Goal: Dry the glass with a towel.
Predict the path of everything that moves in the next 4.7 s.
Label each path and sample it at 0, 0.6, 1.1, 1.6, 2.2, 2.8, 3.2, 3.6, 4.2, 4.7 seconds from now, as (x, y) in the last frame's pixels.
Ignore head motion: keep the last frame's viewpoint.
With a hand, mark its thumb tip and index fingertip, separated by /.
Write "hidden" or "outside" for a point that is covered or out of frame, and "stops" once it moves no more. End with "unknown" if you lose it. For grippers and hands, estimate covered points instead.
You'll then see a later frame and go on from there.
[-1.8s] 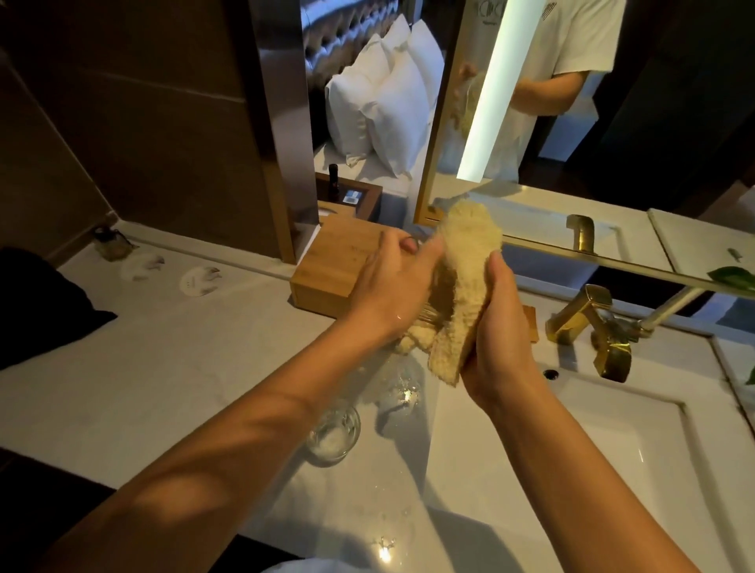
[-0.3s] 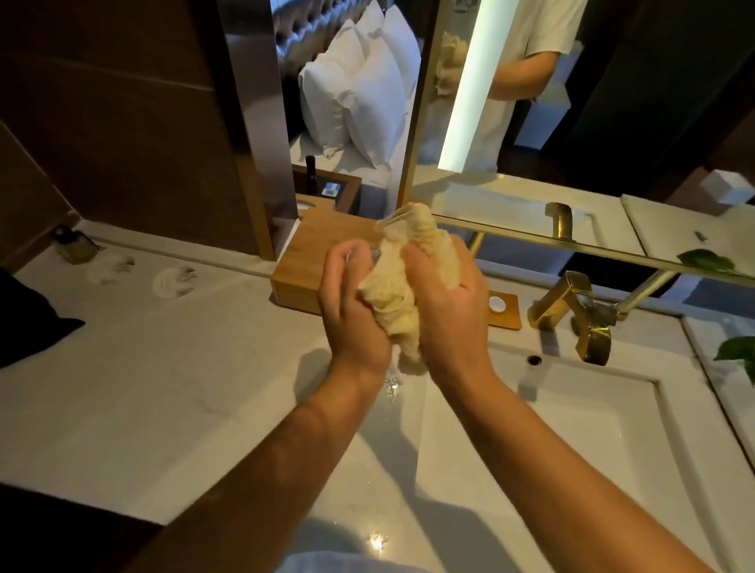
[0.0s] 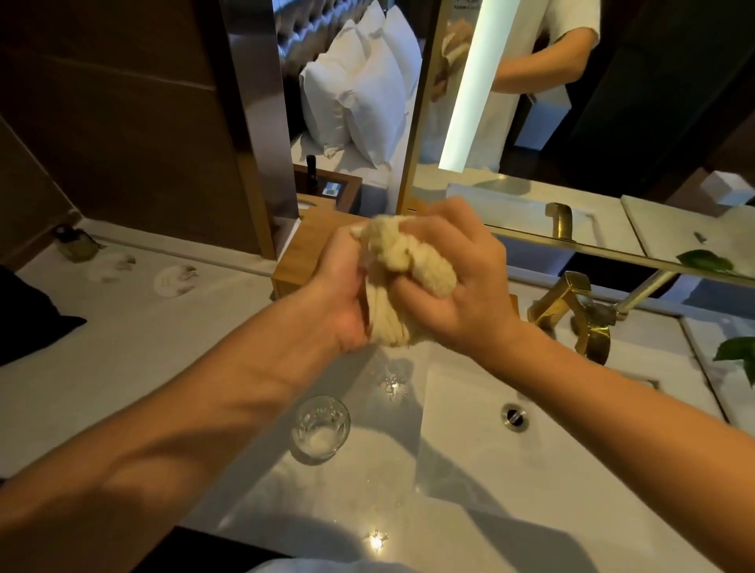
pale yellow towel: (399, 272) (446, 313) (385, 265) (427, 335) (399, 343) (396, 362) (399, 376) (405, 378) (416, 394) (427, 308)
clear drinking glass: (367, 272) (405, 281) (391, 296) (380, 308) (322, 284) (291, 336) (293, 349) (289, 370) stops
clear drinking glass: (320, 428) (320, 428) (320, 428) (320, 428) (320, 428) (320, 428) (320, 428) (320, 428) (324, 423) (329, 349)
left hand: (393, 225)/(424, 246) (437, 295)/(435, 252) (370, 211)/(402, 243) (425, 326)/(421, 288) (360, 271)/(341, 260) (323, 345)/(302, 328) (321, 361)/(309, 338) (348, 391)/(331, 356) (350, 457)/(323, 401) (362, 386)/(334, 298)
right hand: (393, 259)/(394, 236) (389, 239)/(383, 257) (389, 240)/(384, 230) (384, 271)/(371, 296) (387, 299)/(393, 322) (388, 311)/(373, 323) (391, 324)/(377, 337) (405, 326)/(383, 339) (420, 346)/(404, 359) (451, 258)/(420, 263)

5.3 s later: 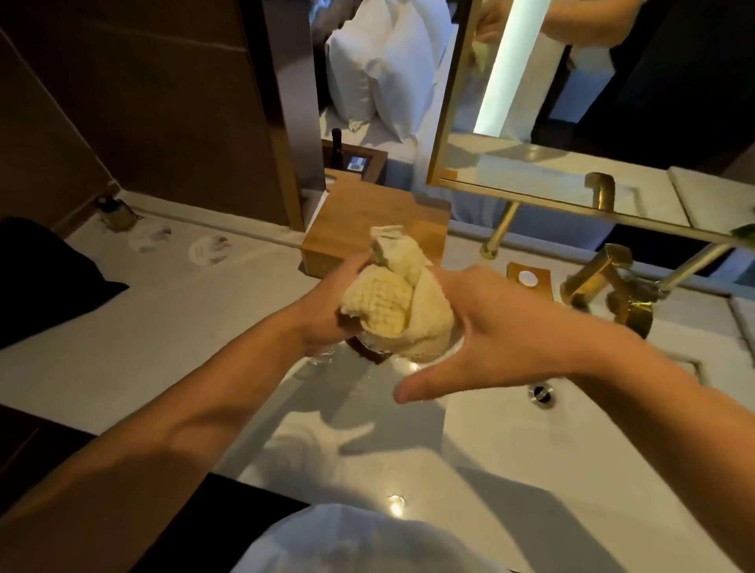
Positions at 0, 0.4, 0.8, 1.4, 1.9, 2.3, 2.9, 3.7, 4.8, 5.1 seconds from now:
pale yellow towel: (399, 301) (430, 340) (459, 346) (460, 334) (460, 350) (450, 357) (444, 358) (438, 360) (433, 415) (436, 449)
clear drinking glass: (383, 337) (405, 346) (418, 357) (421, 352) (423, 366) (411, 365) (420, 374) (412, 372) (417, 383) (410, 424)
left hand: (422, 305)/(407, 264) (447, 377)/(444, 321) (435, 406)/(443, 341) (434, 407)/(445, 367) (434, 420)/(442, 390) (412, 414)/(425, 386) (422, 402)/(421, 377) (422, 415)/(426, 388) (425, 443)/(438, 393) (381, 458)/(415, 442)
right hand: (389, 387)/(364, 302) (435, 400)/(411, 346) (443, 387)/(419, 347) (427, 348)/(418, 334) (433, 353)/(424, 353) (422, 350)/(409, 360) (420, 332)/(411, 345) (419, 341)/(414, 362) (433, 454)/(417, 427) (467, 446)/(454, 444)

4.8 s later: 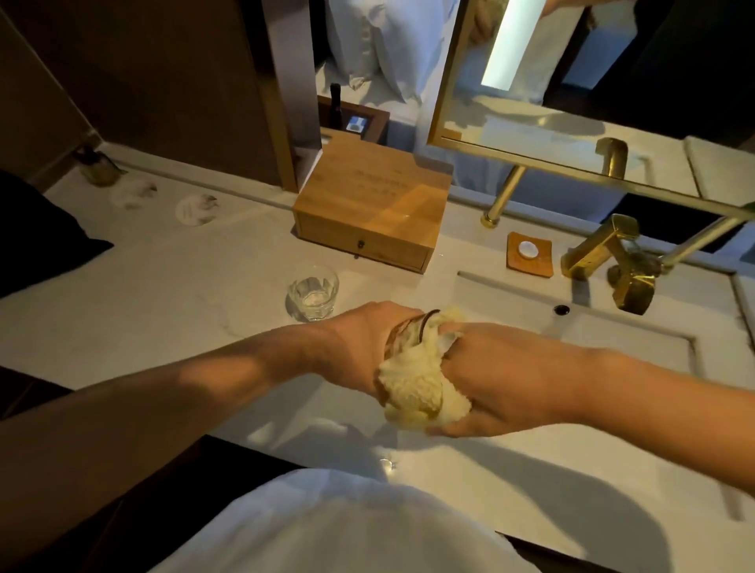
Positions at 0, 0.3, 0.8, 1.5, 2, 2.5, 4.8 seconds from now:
pale yellow towel: (421, 380) (423, 414) (416, 341) (496, 316) (456, 323) (469, 310) (421, 354)
clear drinking glass: (407, 348) (397, 388) (392, 325) (421, 288) (421, 268) (407, 290) (383, 320)
left hand: (412, 408)/(428, 359) (368, 421)/(402, 407) (411, 345)/(403, 308) (451, 335)/(432, 277) (455, 314)/(410, 210) (401, 239)/(414, 271) (401, 310)/(394, 299)
right hand: (419, 418)/(404, 392) (454, 412)/(442, 410) (408, 295)/(395, 290) (517, 296)/(463, 289) (482, 268)/(417, 270) (519, 247)/(435, 253) (391, 291)/(392, 307)

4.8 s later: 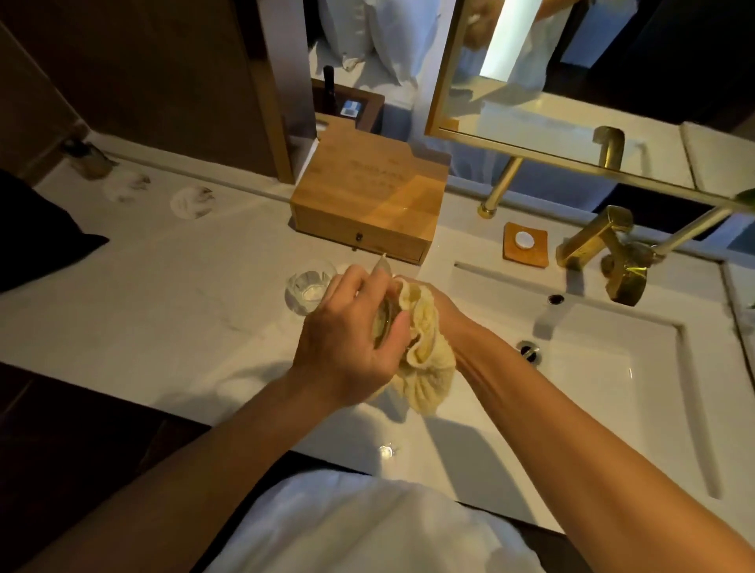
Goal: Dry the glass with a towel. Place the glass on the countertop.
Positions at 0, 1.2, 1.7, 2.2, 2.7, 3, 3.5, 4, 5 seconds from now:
pale yellow towel: (421, 348) (442, 333) (427, 272) (428, 254) (378, 187) (374, 179) (375, 172) stops
clear drinking glass: (383, 317) (335, 333) (330, 344) (330, 344) (330, 344) (330, 344) (330, 344) (330, 344) (337, 342)
left hand: (402, 309)/(395, 297) (369, 312)/(320, 306) (408, 242)/(413, 229) (408, 194)/(384, 201) (347, 119)/(349, 126) (344, 122)/(345, 124) (342, 142)/(334, 121) (327, 197)/(330, 184) (350, 366)/(337, 310)
right hand: (391, 288)/(392, 304) (481, 326)/(435, 290) (448, 294)/(453, 261) (455, 212)/(433, 202) (407, 154)/(414, 153) (404, 147)/(418, 146) (412, 169)/(427, 149) (381, 199)/(385, 177) (328, 312)/(281, 273)

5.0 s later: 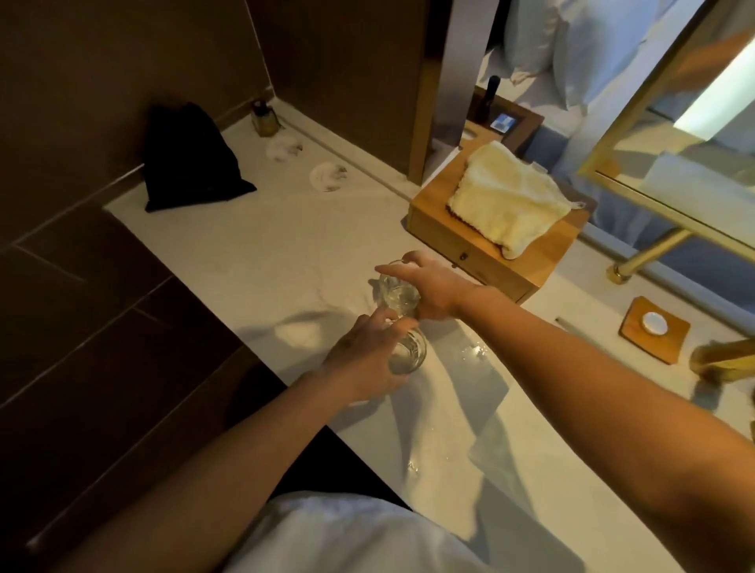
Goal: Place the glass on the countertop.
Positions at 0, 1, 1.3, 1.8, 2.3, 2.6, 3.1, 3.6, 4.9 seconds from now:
clear drinking glass: (399, 289) (414, 296) (422, 282) (434, 246) (419, 232) (377, 194) (310, 152) (321, 155) (318, 160)
clear drinking glass: (403, 350) (367, 322) (358, 285) (332, 235) (299, 223) (273, 188) (250, 123) (273, 130) (280, 133)
left hand: (407, 378)/(415, 320) (393, 346)/(363, 316) (379, 306)/(362, 280) (343, 255)/(323, 216) (318, 250)/(299, 198) (277, 210)/(279, 163) (238, 129)/(260, 105) (268, 130)/(288, 116) (271, 137)/(292, 109)
right hand: (406, 318)/(378, 266) (398, 318)/(418, 290) (404, 299)/(421, 275) (430, 248)/(435, 215) (405, 229)/(414, 204) (362, 209)/(368, 177) (311, 163)/(307, 135) (315, 163)/(321, 132) (303, 173)/(323, 136)

